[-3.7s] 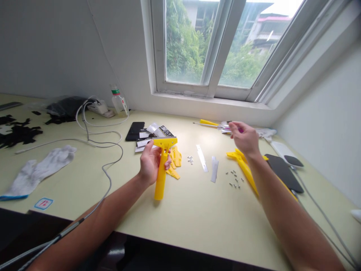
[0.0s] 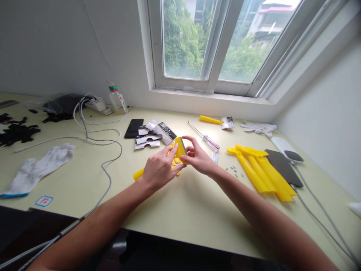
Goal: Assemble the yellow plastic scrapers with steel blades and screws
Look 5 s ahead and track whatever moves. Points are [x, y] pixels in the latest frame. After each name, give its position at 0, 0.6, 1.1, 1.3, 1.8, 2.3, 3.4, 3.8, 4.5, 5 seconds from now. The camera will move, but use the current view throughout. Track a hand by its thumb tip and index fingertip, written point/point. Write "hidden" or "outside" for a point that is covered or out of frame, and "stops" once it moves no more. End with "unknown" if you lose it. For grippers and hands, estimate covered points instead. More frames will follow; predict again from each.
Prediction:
screwdriver with clear purple handle: [204, 137] [204, 137] [204, 137] [204, 137] [204, 137] [204, 137] [204, 137] [205, 137] [216, 125] [232, 126]
yellow scraper with blade: [178, 151] [176, 155] [178, 154] [178, 154] [171, 169] [171, 170] [171, 171] [170, 170] stops
small steel screw: hidden hidden hidden [218, 157] [197, 151] [182, 151] [179, 147] [177, 145] [178, 145] [176, 143]
left hand: [184, 163]/[177, 145] [180, 164]/[178, 153] [176, 159]/[179, 157] [176, 160]/[181, 157] [183, 157]/[179, 152] [183, 156]/[179, 153] [182, 155]/[176, 151] [179, 152]/[174, 149] stops
right hand: [181, 158]/[181, 139] [226, 164]/[226, 164] [229, 169]/[225, 164] [225, 164]/[220, 161] [199, 152]/[197, 153] [186, 151]/[183, 153] [193, 142]/[192, 142] [216, 146]/[218, 147] [224, 121]/[226, 120] [286, 104]/[272, 108]

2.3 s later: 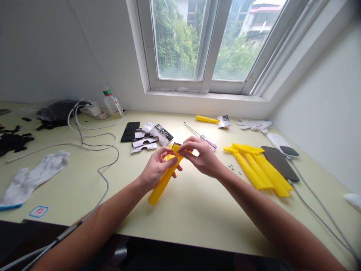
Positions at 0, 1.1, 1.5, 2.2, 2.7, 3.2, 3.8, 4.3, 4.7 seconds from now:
screwdriver with clear purple handle: [199, 136] [199, 136] [201, 137] [210, 124] [224, 125] [216, 128] [203, 135] [207, 132] [206, 131]
yellow scraper with blade: [168, 172] [167, 173] [166, 172] [166, 172] [164, 172] [164, 172] [160, 167] stops
small steel screw: [178, 152] [175, 149] [173, 147] [173, 147] [171, 145] [170, 146] [163, 142] stops
left hand: [179, 158]/[175, 155] [178, 156]/[172, 153] [175, 154]/[170, 151] [175, 154]/[170, 150] [174, 152]/[169, 150] [174, 153]/[168, 150] [169, 149]/[161, 147] stops
right hand: [181, 153]/[179, 154] [188, 143]/[188, 142] [213, 145]/[215, 146] [218, 121]/[220, 119] [273, 102]/[261, 105] [256, 109]/[248, 109] [222, 131]/[223, 119] [223, 131]/[224, 114] [222, 126]/[225, 114]

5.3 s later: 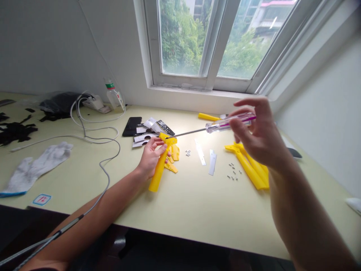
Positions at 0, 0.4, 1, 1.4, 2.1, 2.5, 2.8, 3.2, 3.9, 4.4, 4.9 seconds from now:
screwdriver with clear purple handle: [210, 128] [209, 130] [215, 130] [210, 128] [210, 128] [208, 131] [207, 129] [221, 129] [175, 180] stops
yellow scraper with blade: [161, 162] [161, 162] [164, 164] [162, 163] [162, 163] [161, 163] [161, 162] [153, 150] [159, 154] [177, 154] [211, 127]
left hand: [171, 145]/[163, 143] [170, 144]/[162, 142] [172, 145]/[165, 144] [172, 144]/[164, 143] [172, 145]/[165, 143] [172, 144]/[165, 143] [173, 145]/[165, 144] [156, 134]/[150, 133] [166, 141]/[166, 135] [177, 157]/[180, 152] [174, 140]/[162, 120]
right hand: [229, 123]/[233, 108] [226, 127]/[229, 109] [234, 117]/[239, 109] [227, 127]/[230, 111] [227, 126]/[229, 112] [223, 128]/[227, 114] [221, 133]/[224, 116] [235, 125]/[242, 120] [185, 168]/[183, 161] [183, 151]/[183, 145] [223, 121]/[226, 119]

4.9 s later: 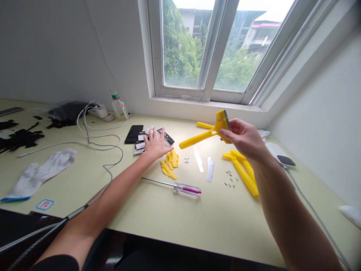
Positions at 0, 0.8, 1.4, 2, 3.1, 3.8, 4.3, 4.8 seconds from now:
yellow scraper with blade: [208, 135] [215, 127] [189, 142] [175, 155] [213, 132] stops
printed cardboard blade sleeve: [166, 138] [178, 139] [182, 144] [184, 141] [228, 133] stops
yellow plastic scraper handle: [254, 172] [254, 172] [254, 172] [254, 172] [254, 172] [255, 168] [255, 170] [218, 150]
left hand: [173, 146]/[163, 128] [181, 158]/[167, 128] [188, 162]/[178, 134] [191, 163]/[177, 137] [168, 147]/[165, 143] [167, 139]/[167, 131] unknown
right hand: [218, 129]/[221, 128] [229, 122]/[233, 120] [191, 142]/[194, 142] [187, 144]/[187, 142] [235, 134]/[234, 135] [251, 169]/[254, 170] [257, 168]/[259, 162] [233, 148]/[236, 138]

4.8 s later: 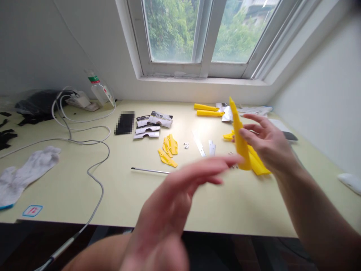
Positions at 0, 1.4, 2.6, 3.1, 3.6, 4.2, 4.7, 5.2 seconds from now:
yellow plastic scraper handle: [239, 135] [185, 152] [196, 164] [195, 165] [193, 163] [191, 163] [163, 142] [154, 141]
steel scraper blade: [212, 149] [227, 142] [215, 145] [213, 144] [209, 143] [208, 141] [175, 117] [172, 115]
left hand: [193, 179]/[193, 150] [178, 166]/[189, 155] [187, 177]/[196, 168] [186, 176]/[196, 168] [186, 174]/[195, 166] [185, 171]/[194, 164] [166, 146]/[174, 140] [165, 147]/[172, 140]
right hand: [240, 130]/[242, 117] [228, 136]/[233, 115] [213, 141]/[212, 128] [214, 140]/[213, 130] [210, 146]/[208, 135] [214, 140]/[210, 134] [177, 147]/[179, 147] [175, 141]/[176, 141]

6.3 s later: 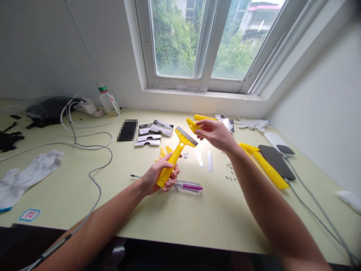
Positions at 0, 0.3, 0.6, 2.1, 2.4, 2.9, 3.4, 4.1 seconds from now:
yellow plastic scraper handle: [174, 157] [175, 158] [175, 159] [159, 178] [160, 178] [161, 183] [157, 192] [159, 193]
steel scraper blade: [187, 135] [188, 137] hidden [169, 145] [170, 146] [176, 150] hidden hidden
yellow plastic clamp plate: [194, 127] [190, 132] [188, 137] [167, 149] [168, 150] [173, 155] [171, 156] [177, 162]
small steel nut: hidden hidden hidden hidden [186, 155] [185, 147] [171, 155] hidden
left hand: [174, 165]/[180, 159] [175, 166]/[181, 161] [175, 167]/[181, 161] [170, 150]/[168, 160] [171, 150]/[169, 162] [176, 155]/[173, 163] [179, 161]/[175, 169] [181, 162]/[177, 175]
right hand: [195, 132]/[193, 126] [193, 135]/[191, 134] [189, 137]/[189, 137] [189, 151]/[187, 153] [190, 153]/[187, 155] [187, 147]/[185, 147] [175, 155]/[175, 155] [175, 160]/[168, 149]

